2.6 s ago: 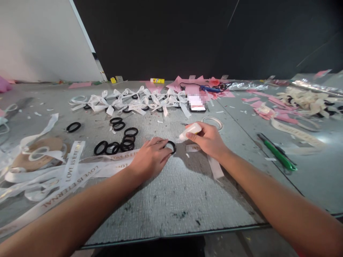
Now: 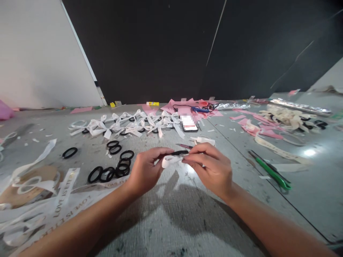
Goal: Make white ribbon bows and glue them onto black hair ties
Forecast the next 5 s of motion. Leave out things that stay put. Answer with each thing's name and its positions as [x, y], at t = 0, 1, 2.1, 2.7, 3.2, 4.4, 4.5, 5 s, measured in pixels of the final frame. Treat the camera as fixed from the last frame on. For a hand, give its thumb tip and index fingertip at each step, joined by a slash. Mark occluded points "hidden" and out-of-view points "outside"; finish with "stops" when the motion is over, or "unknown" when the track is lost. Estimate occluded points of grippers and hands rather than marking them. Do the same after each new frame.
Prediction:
black hair tie: [180, 153] [178, 155] [180, 158] [181, 159] [177, 165] [174, 166] stops
left hand: [167, 157]/[174, 153] [168, 161]/[174, 156] [177, 165]/[176, 170] [176, 163]/[174, 167] [179, 165]/[178, 162] [175, 164]/[175, 163] [176, 164]/[175, 162] [177, 167]/[176, 164]
right hand: [187, 158]/[183, 161] [182, 162]/[190, 164] [180, 163]/[187, 153] [180, 162]/[189, 154] [181, 158]/[188, 151] [178, 161]/[185, 150] [178, 161]/[186, 151] [179, 162]/[187, 154]

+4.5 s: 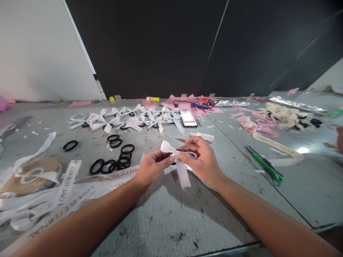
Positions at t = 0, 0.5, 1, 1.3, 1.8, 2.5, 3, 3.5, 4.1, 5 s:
left hand: [176, 157]/[175, 155] [177, 159]/[175, 157] [176, 158]/[175, 160] [178, 161]/[175, 160] [180, 161]/[177, 165] [178, 158]/[175, 156] stops
right hand: [178, 154]/[186, 144] [179, 155]/[187, 147] [180, 154]/[190, 146] [179, 154]/[190, 146] [178, 155]/[188, 145] [177, 158]/[183, 148] [177, 158]/[180, 147] [192, 143]/[193, 145] [191, 141]/[195, 137] [199, 135]/[201, 143]

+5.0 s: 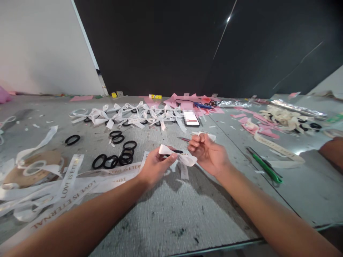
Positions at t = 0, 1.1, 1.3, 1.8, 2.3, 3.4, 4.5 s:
right hand: [203, 133]/[205, 142] [198, 135]/[201, 137] [199, 134]/[203, 145] [193, 139]/[198, 146] [191, 148]/[184, 136] [181, 154]/[178, 151] [183, 149]/[185, 151]

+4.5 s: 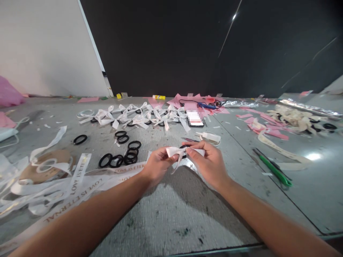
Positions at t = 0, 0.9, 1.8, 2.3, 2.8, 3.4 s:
black hair tie: [182, 153] [183, 150] [77, 132] [81, 134] [74, 138] [74, 138]
white ribbon bow: [183, 151] [181, 154] [76, 129] [80, 129] stops
white printed ribbon strip: [96, 182] [96, 182] [96, 182] [96, 182] [96, 182] [111, 181]
right hand: [187, 149]/[189, 151] [182, 156]/[189, 148] [71, 121]/[78, 122] [83, 123]/[88, 121] [143, 140]/[139, 143] [148, 167]/[142, 167]

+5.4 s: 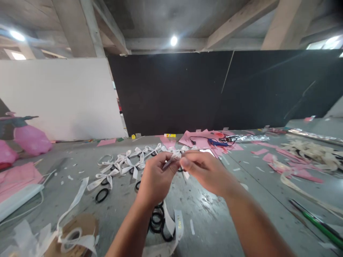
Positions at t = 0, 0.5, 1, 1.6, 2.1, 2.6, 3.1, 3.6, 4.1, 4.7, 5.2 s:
white printed ribbon strip: [176, 156] [175, 152] [181, 150] [176, 153] [179, 164] [176, 158] [178, 160] [189, 152] [190, 150] [175, 168] [172, 172]
left hand: [182, 161]/[180, 165] [183, 161]/[183, 165] [178, 156]/[180, 159] [174, 156]/[173, 162] [175, 155]/[175, 159] [172, 155]/[171, 165] [171, 153]/[174, 167] [185, 164]/[183, 176] [185, 169]/[187, 179] [177, 162]/[177, 169] [173, 157]/[177, 155]
right hand: [183, 156]/[186, 170] [182, 152]/[183, 162] [184, 150]/[183, 158] [179, 157]/[178, 146] [182, 153]/[183, 147] [177, 157]/[185, 152] [180, 155]/[192, 153] [197, 141]/[209, 145] [204, 134]/[212, 140] [177, 161]/[168, 155] [177, 155]/[173, 152]

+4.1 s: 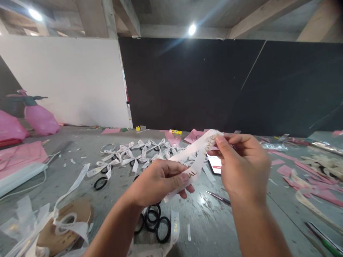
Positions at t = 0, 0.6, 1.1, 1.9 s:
white printed ribbon strip: [197, 151] [178, 167] [175, 172] [177, 175]
left hand: [192, 174]/[193, 186] [183, 164]/[183, 172] [180, 158]/[184, 156] [178, 160]/[176, 165]
right hand: [221, 135]/[230, 144] [183, 162]/[174, 154] [184, 155]/[180, 152] [180, 153]/[177, 155]

